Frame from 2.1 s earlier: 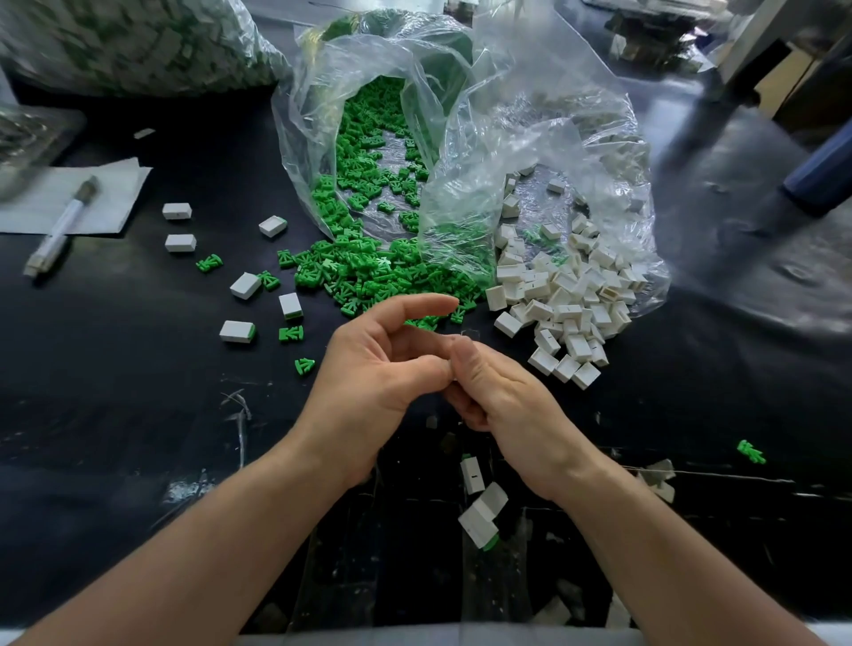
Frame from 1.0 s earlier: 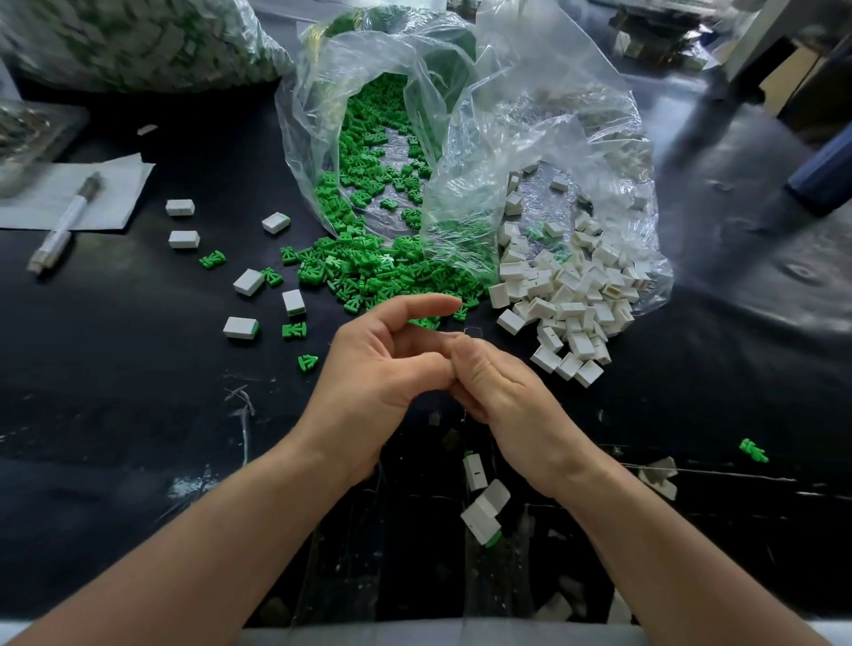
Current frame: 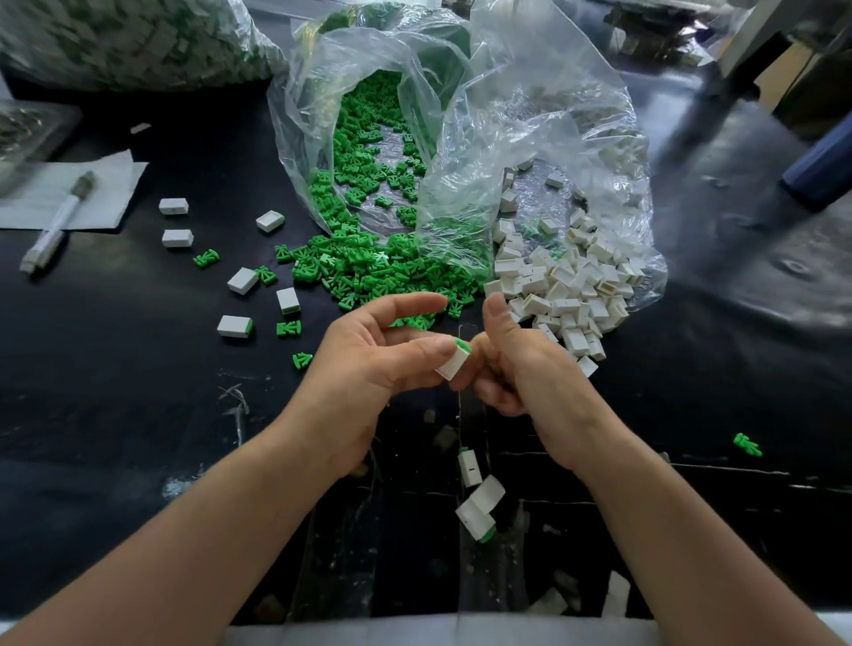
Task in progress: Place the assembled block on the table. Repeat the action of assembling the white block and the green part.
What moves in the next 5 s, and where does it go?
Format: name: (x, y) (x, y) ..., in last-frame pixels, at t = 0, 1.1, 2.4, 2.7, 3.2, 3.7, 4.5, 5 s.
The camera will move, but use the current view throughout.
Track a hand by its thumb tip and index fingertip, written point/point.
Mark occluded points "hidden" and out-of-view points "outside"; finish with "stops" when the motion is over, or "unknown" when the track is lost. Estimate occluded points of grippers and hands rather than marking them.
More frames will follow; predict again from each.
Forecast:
white block with green end: (453, 360) (435, 510) stops
green plastic clip: hidden hidden (462, 339) (458, 334) (457, 344) (456, 363) (469, 346) (465, 348)
left hand: (460, 349)/(456, 302) (457, 346)/(446, 314) (447, 349)/(442, 333) (449, 348)/(442, 327) (456, 356)/(447, 322) (460, 369)/(454, 321) (467, 359)/(461, 293) (464, 347)/(459, 292)
right hand: (489, 294)/(450, 392) (442, 347)/(434, 325) (457, 340)/(467, 336) (453, 333)/(464, 314) (450, 344)/(448, 339) (457, 344)/(466, 372) (467, 310)/(424, 378) (463, 311)/(428, 386)

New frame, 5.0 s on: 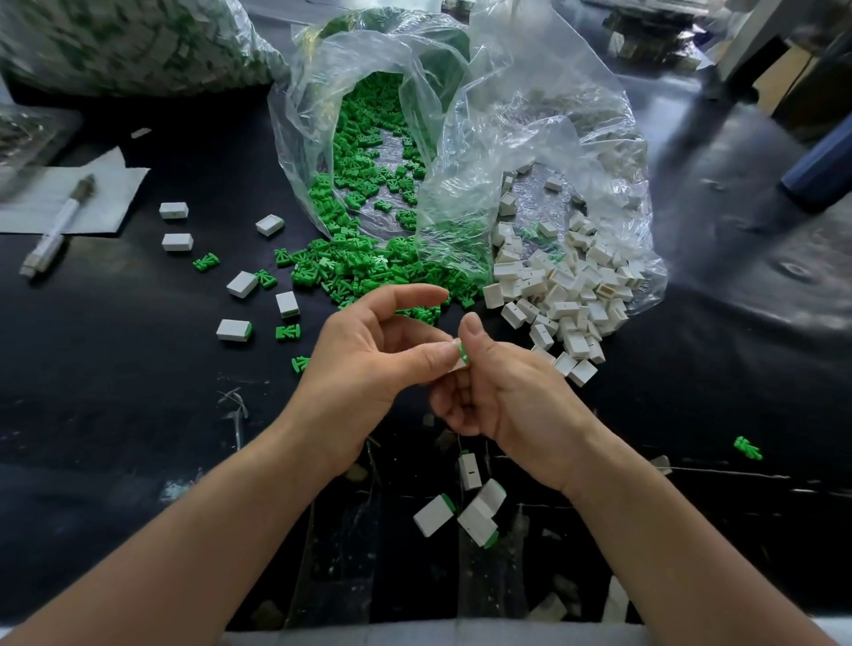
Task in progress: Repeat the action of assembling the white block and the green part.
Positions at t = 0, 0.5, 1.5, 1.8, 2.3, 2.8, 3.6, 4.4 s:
white block: (455, 357) (448, 367) hidden hidden (459, 367) (458, 372) (516, 421) (516, 421)
green plastic clip: (463, 352) hidden hidden hidden (467, 353) (468, 359) (501, 418) (501, 418)
white block: (513, 314) (513, 314) (513, 314) (513, 314) (513, 314) (500, 321) (486, 330) (429, 353)
left hand: (462, 351)/(458, 296) (445, 360)/(457, 317) (446, 371)/(465, 325) (457, 377)/(465, 325) (463, 362)/(465, 308) (469, 371)/(466, 340) (455, 364)/(456, 330) (434, 363)/(437, 344)
right hand: (462, 315)/(427, 390) (452, 334)/(411, 383) (441, 336)/(395, 350) (442, 334)/(398, 354) (478, 304)/(430, 394) (492, 310)/(493, 335) (482, 322)/(475, 305) (456, 335)/(427, 275)

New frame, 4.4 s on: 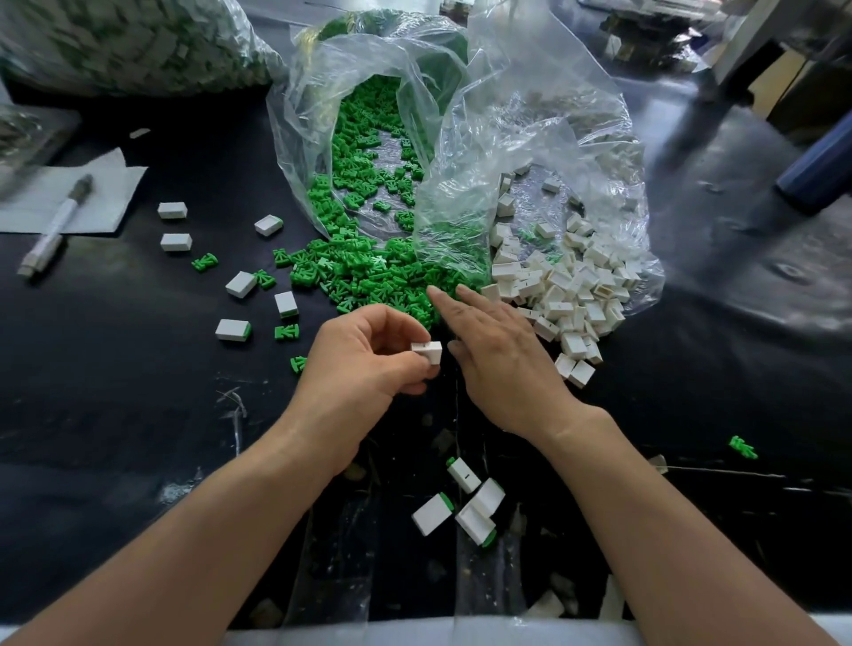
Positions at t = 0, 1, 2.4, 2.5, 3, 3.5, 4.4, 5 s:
white block: (427, 353) (429, 344) (438, 357) (439, 356) (437, 353) (437, 380) (449, 352) (447, 360)
green plastic clip: hidden (472, 323) (454, 356) (453, 355) (453, 352) (457, 351) (466, 349) (448, 350)
left hand: (432, 362)/(435, 344) (433, 349)/(439, 331) (454, 364)/(451, 350) (459, 365)/(450, 348) (453, 360)/(443, 329) (455, 385)/(454, 308) (465, 361)/(452, 298) (445, 353)/(452, 300)
right hand: (454, 336)/(425, 275) (468, 323)/(481, 314) (445, 353)/(459, 338) (444, 353)/(457, 335) (452, 340)/(457, 365) (446, 368)/(462, 385) (470, 308)/(407, 370) (452, 325)/(425, 377)

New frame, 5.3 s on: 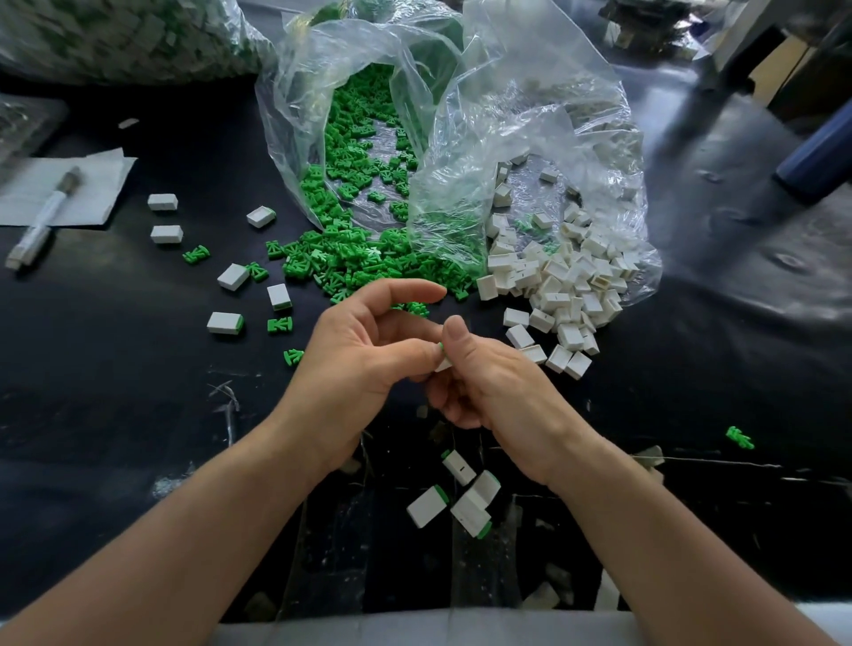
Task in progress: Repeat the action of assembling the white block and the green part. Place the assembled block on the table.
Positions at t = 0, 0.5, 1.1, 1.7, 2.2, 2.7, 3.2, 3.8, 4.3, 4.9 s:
white block: (507, 412) (507, 412) (507, 412) (507, 412) (507, 412) (507, 412) (507, 412) (473, 456) stops
white block: (442, 361) (445, 362) (448, 363) (426, 545) stops
green plastic clip: (439, 348) (445, 349) (452, 351) (445, 537) stops
white block: (532, 354) (532, 354) (532, 354) (532, 354) (530, 355) (446, 355) (383, 302) (385, 304) (395, 313) (420, 337)
green plastic clip: hidden hidden hidden hidden hidden hidden hidden hidden (465, 350) (463, 333)
left hand: (440, 351)/(452, 298) (440, 364)/(450, 302) (453, 364)/(454, 296) (491, 400)/(491, 354) (444, 345)/(452, 327) (459, 362)/(454, 332) (397, 305)/(387, 279) (395, 304)/(388, 278) (409, 316)/(399, 288) (431, 340)/(434, 327)
right hand: (445, 321)/(411, 383) (432, 310)/(383, 336) (460, 300)/(410, 386) (517, 284)/(519, 322) (503, 352)/(517, 329) (436, 371)/(440, 338) (489, 369)/(503, 370) (414, 354)/(378, 311) (446, 350)/(447, 324) (463, 315)/(449, 315)

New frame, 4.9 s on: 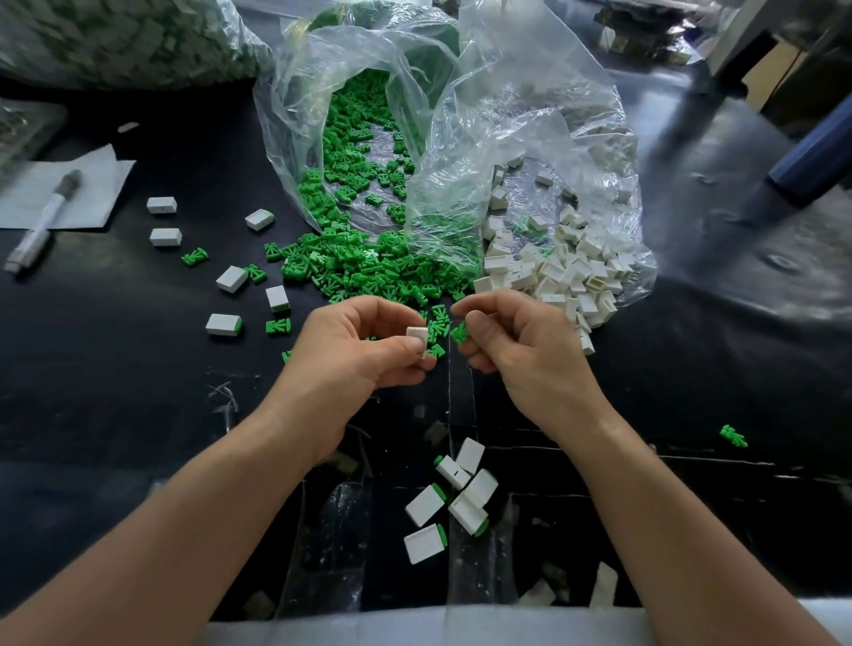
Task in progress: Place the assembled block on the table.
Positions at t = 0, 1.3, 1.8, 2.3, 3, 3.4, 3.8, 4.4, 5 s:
white block: (417, 337) (433, 342) (435, 344) (432, 360) (447, 342) (449, 346) (449, 340) (439, 357) hidden
green plastic clip: (459, 333) (446, 333) (453, 336) (443, 358) (460, 338) (454, 343) (454, 333) hidden hidden
left hand: (428, 340)/(431, 328) (440, 347)/(436, 331) (442, 354)/(444, 328) (450, 370)/(449, 317) (454, 352)/(447, 303) (458, 353)/(450, 304) (451, 341)/(447, 293) (439, 356)/(449, 310) (439, 364)/(459, 319)
right hand: (459, 315)/(446, 315) (445, 336)/(446, 328) (444, 336)/(448, 358) (444, 357)/(465, 379) (464, 299)/(415, 381) (452, 308)/(409, 369) (455, 306)/(423, 369) (442, 321)/(412, 376) (433, 320)/(410, 366)

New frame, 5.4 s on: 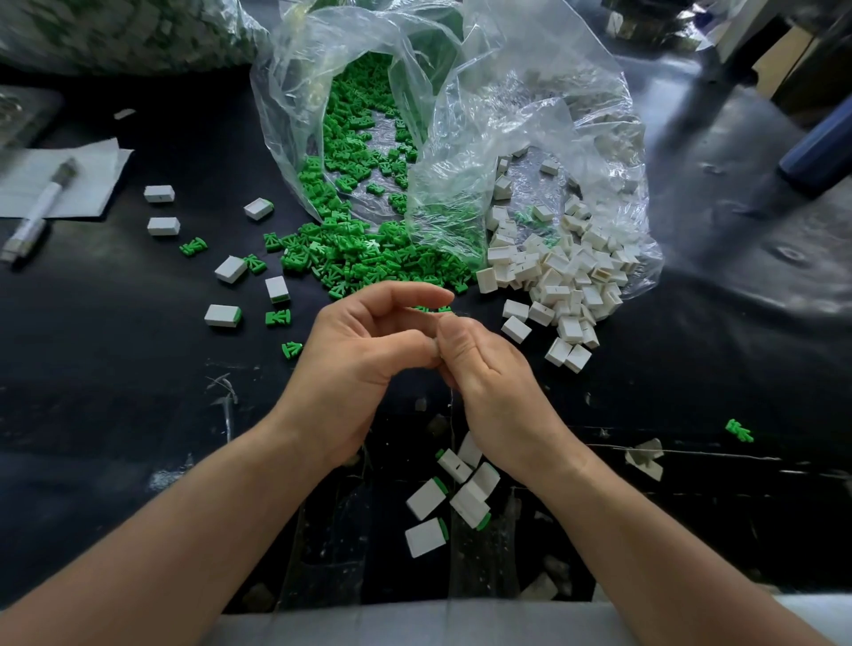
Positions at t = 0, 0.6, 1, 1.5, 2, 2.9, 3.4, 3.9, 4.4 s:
white block: hidden hidden hidden hidden hidden (441, 349) (440, 356) (443, 348) (468, 414)
green plastic clip: hidden hidden hidden hidden hidden (446, 338) (445, 336) (443, 334) (487, 412)
left hand: (441, 354)/(466, 310) (445, 350)/(459, 305) (447, 348)/(460, 305) (442, 351)/(458, 305) (443, 351)/(453, 304) (440, 344)/(444, 292) (434, 348)/(448, 302) (462, 366)/(448, 293) (503, 399)/(489, 354)
right hand: (433, 310)/(403, 347) (444, 312)/(398, 330) (441, 309)/(399, 337) (440, 306)/(402, 339) (438, 307)/(406, 351) (444, 293)/(401, 369) (436, 311)/(382, 336) (450, 293)/(410, 374) (511, 285)/(518, 293)

